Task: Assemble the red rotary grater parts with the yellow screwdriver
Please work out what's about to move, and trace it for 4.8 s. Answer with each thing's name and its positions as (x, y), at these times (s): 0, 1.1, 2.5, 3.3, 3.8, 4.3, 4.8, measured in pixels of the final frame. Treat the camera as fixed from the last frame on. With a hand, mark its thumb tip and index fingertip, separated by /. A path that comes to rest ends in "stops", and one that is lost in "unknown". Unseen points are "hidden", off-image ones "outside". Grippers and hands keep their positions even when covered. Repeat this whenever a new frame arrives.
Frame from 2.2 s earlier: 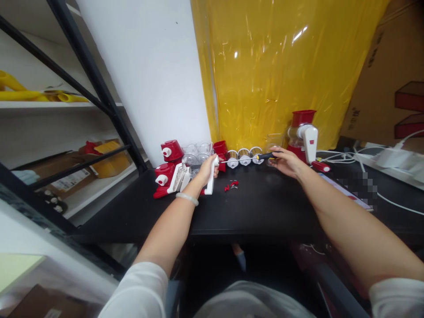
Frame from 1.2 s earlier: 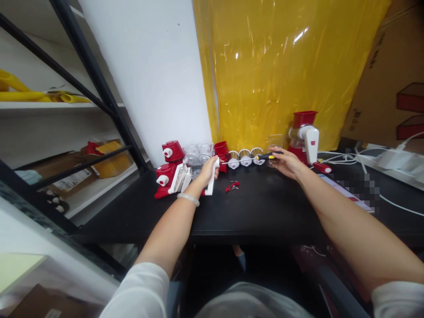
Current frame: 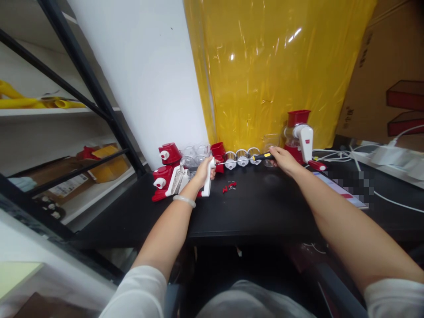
right hand: (265, 147)/(268, 155) (262, 152)/(267, 160) (264, 156)/(267, 150) (262, 152)/(265, 154) (265, 158)/(266, 153) (266, 147)/(269, 158) (268, 153)/(269, 144)

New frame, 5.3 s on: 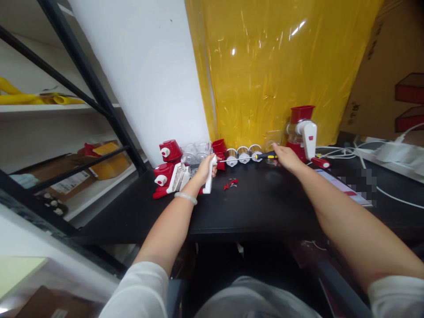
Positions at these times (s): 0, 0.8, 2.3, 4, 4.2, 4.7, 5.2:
right hand: (270, 142)/(272, 155) (274, 139)/(269, 147) (273, 143)/(277, 148) stops

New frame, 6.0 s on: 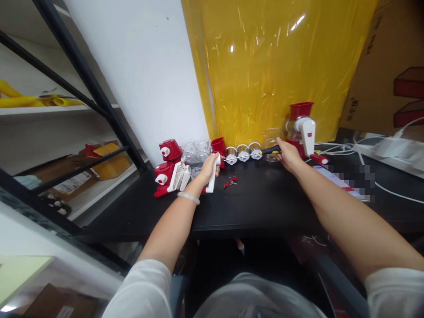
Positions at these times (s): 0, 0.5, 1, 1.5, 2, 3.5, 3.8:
white crank handle with red grip: (213, 176) (214, 177) (212, 176) (213, 176) (213, 177) (212, 171) (211, 163)
left hand: (218, 152)/(224, 158) (222, 152)/(226, 159) (218, 151)/(223, 157) (222, 153)/(226, 160) (225, 155)/(226, 162) (213, 144)/(217, 152) (193, 148)/(207, 149)

